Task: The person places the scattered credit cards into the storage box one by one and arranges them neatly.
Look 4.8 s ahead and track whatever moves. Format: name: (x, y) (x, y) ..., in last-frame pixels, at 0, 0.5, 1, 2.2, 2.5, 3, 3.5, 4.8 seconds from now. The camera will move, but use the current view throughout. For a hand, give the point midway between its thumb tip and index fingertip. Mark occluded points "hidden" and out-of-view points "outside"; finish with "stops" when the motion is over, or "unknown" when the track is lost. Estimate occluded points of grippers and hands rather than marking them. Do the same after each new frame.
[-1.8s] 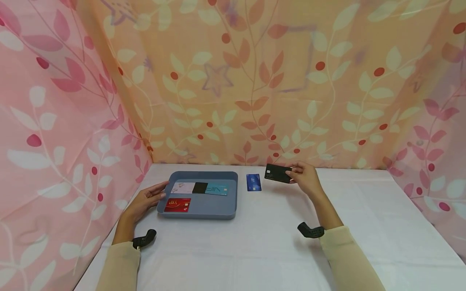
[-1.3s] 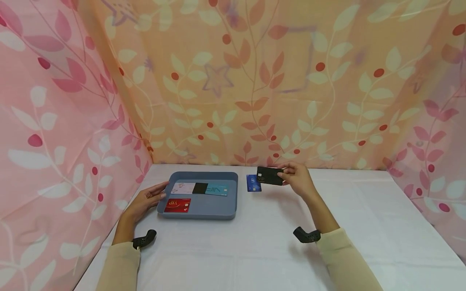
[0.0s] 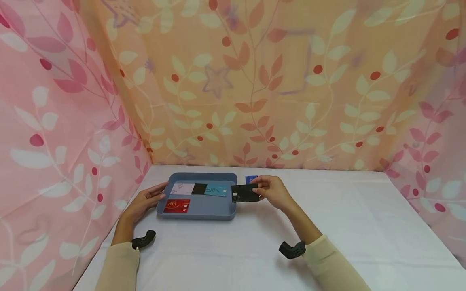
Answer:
black credit card: (245, 193) (235, 201) (227, 202) (209, 202) (208, 204) (206, 205) (201, 205) (200, 206)
right hand: (251, 188) (241, 196) (232, 197) (213, 197) (211, 198) (207, 200) stops

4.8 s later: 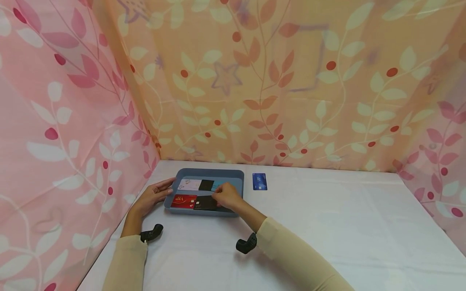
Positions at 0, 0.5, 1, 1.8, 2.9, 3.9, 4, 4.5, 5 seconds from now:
right hand: (211, 196) (211, 196) (212, 194) (223, 183) (254, 170) (259, 184) (259, 184) stops

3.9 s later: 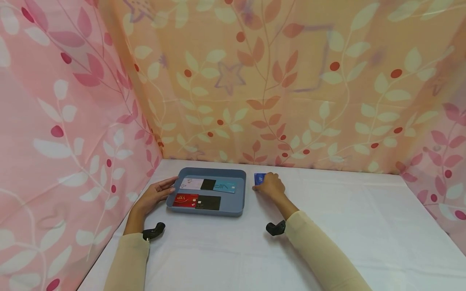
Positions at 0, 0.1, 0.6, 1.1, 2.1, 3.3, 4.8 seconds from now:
dark blue VIP card: (260, 179) (259, 179) (255, 181) (257, 181) (260, 183) (259, 179) (231, 193)
right hand: (261, 184) (261, 184) (261, 186) (263, 187) (266, 184) (268, 179) (238, 190)

